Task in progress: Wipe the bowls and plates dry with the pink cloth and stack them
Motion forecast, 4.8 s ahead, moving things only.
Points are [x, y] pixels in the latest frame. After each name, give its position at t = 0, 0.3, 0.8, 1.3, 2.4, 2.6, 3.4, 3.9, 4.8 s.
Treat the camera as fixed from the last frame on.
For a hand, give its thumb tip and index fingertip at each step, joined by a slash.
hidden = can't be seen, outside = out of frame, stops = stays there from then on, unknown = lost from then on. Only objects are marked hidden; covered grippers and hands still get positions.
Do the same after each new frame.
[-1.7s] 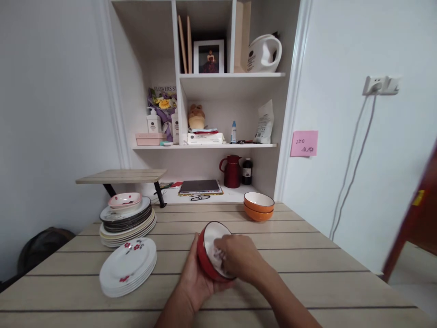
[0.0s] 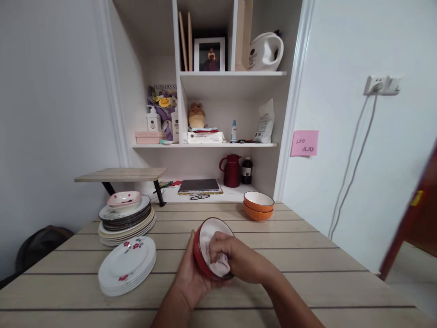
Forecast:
red bowl with white inside: [214, 249] [218, 252] [217, 252] [212, 247] [220, 222] [222, 223] [206, 216] [209, 223] [212, 228]
pink cloth: [218, 261] [215, 238] [217, 260] [215, 255] [239, 221] [240, 223] [210, 234] [218, 232] [222, 233]
right hand: [225, 265]/[215, 267] [225, 233]/[220, 239] [226, 265]/[208, 263] [225, 259]/[208, 262] [233, 220]/[234, 215] [235, 218]/[236, 215] [208, 241]/[206, 233] [215, 241]/[211, 221] [219, 241]/[215, 225]

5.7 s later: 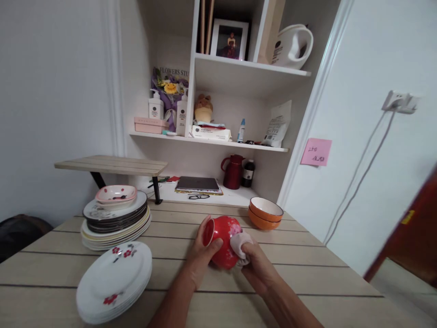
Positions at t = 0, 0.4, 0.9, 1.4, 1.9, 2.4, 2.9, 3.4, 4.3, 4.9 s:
red bowl with white inside: [223, 241] [215, 233] [226, 241] [215, 233] [231, 242] [219, 234] [232, 239] [225, 235] [224, 236] [231, 241]
pink cloth: [240, 245] [215, 260] [243, 243] [212, 261] [250, 238] [219, 258] [251, 237] [230, 246] [226, 258] [250, 235]
left hand: [220, 238]/[210, 217] [202, 224]/[218, 228] [222, 239]/[211, 216] [201, 225]/[217, 228] [229, 249]/[212, 216] [207, 227]/[223, 232] [236, 253]/[212, 216] [218, 233]/[228, 232] [211, 229]/[230, 236] [232, 252]/[211, 217]
right hand: [237, 251]/[233, 236] [211, 265]/[207, 252] [238, 246]/[235, 236] [210, 267]/[208, 250] [244, 237]/[242, 231] [214, 263]/[218, 250] [246, 236]/[244, 231] [225, 256]/[228, 240] [218, 265]/[218, 242] [244, 238]/[243, 231]

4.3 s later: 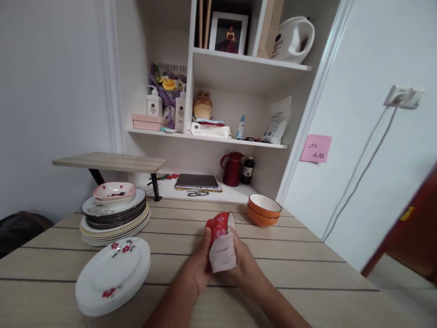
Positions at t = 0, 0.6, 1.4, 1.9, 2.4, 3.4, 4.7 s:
red bowl with white inside: [221, 231] [228, 236] [230, 239] [223, 237] [228, 238] [223, 236] [227, 244]
pink cloth: [223, 253] [247, 230] [250, 230] [236, 236] [245, 230] [238, 238] [244, 230]
left hand: [208, 225]/[227, 232] [228, 247]/[208, 213] [232, 250]/[211, 214] [216, 232]/[214, 218] [228, 246]/[213, 216] [220, 233]/[208, 216] [228, 238]/[209, 211]
right hand: [215, 260]/[215, 237] [240, 233]/[240, 227] [241, 234]/[240, 227] [226, 242]/[229, 234] [237, 238]/[238, 231] [231, 246]/[232, 238] [236, 236]/[237, 230]

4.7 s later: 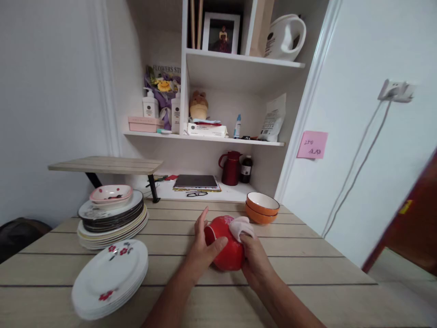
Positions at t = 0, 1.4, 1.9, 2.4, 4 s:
red bowl with white inside: [225, 243] [232, 238] [223, 229] [236, 241] [220, 230]
pink cloth: [241, 229] [251, 226] [235, 247] [257, 222] [238, 241]
left hand: [226, 237]/[207, 210] [240, 259]/[217, 211] [219, 234]/[218, 212] [243, 259]/[221, 212] unknown
right hand: [234, 235]/[235, 229] [242, 227]/[241, 219] [220, 253]/[224, 225] [249, 221]/[247, 219] [227, 242]/[230, 239]

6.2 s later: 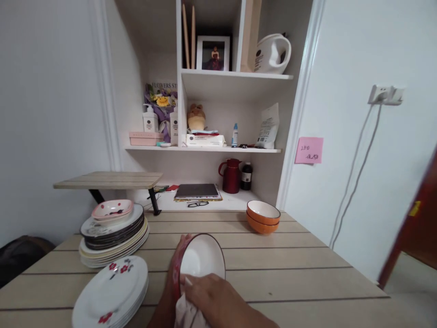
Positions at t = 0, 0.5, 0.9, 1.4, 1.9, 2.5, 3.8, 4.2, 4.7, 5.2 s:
red bowl with white inside: hidden [218, 249] [214, 239] [220, 250] [223, 255] [229, 268] [222, 268] [220, 269] [219, 267] [224, 267]
pink cloth: [189, 313] [229, 244] [223, 257] [245, 234] [225, 257] [233, 274] [220, 274] [217, 274] [215, 268] [214, 263]
right hand: [192, 315]/[178, 290] [223, 246]/[220, 231] [216, 262]/[211, 241] [238, 234]/[242, 218] [239, 265]/[222, 240] [233, 240]/[229, 238] [230, 249]/[231, 232] [224, 273]/[216, 267] unknown

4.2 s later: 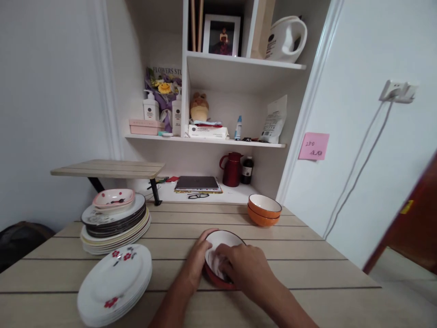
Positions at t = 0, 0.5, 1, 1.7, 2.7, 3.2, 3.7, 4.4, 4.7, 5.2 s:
red bowl with white inside: [223, 259] [222, 257] [227, 258] [229, 253] [223, 241] [223, 241] [223, 241] [214, 252] [220, 245] [221, 237]
pink cloth: [219, 263] [218, 258] [217, 253] [229, 252] [221, 238] [221, 239] [221, 238] [213, 252] [218, 243] [214, 234]
left hand: [213, 246]/[218, 230] [210, 248]/[216, 231] [212, 237]/[216, 230] [214, 248]/[214, 230] [211, 236]/[206, 220] [210, 235]/[207, 226] [210, 231]/[205, 223] [204, 232]/[196, 224] [200, 227]/[192, 217] [243, 261]/[239, 231]

